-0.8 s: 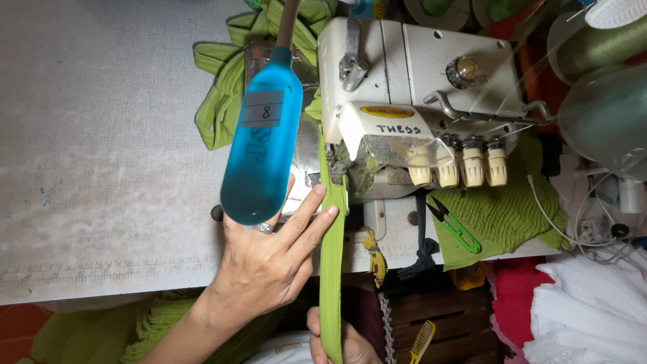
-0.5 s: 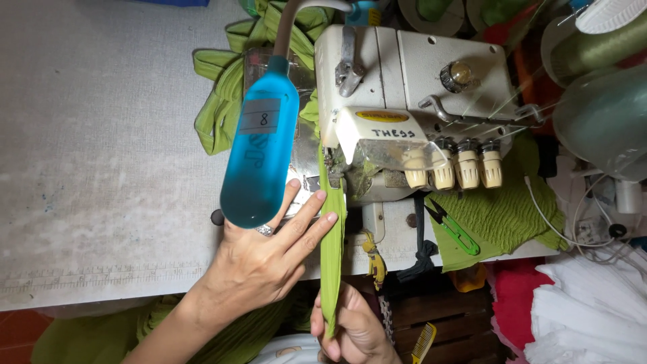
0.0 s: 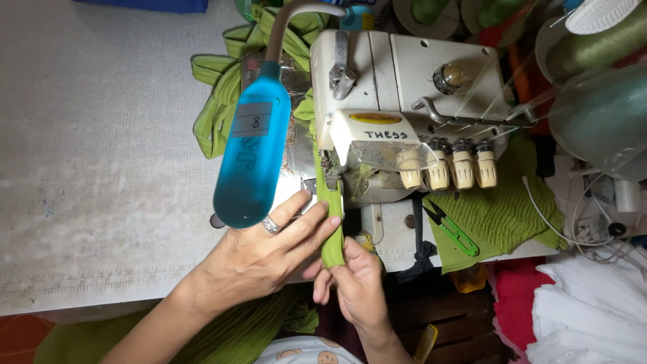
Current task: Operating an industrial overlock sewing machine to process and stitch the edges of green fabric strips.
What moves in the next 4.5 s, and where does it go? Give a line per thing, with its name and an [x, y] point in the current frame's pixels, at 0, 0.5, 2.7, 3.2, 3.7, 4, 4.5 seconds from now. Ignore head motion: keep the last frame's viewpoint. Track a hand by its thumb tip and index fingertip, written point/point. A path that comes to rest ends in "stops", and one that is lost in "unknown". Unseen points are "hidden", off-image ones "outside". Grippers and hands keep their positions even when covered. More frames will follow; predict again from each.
narrow folded green fabric strip: [330, 202] [324, 182] [240, 95] stops
wide crinkled green fabric strip: hidden hidden hidden hidden [283, 310] [286, 297] [317, 246]
right hand: [325, 259]/[318, 254] [335, 227]/[330, 239] unknown

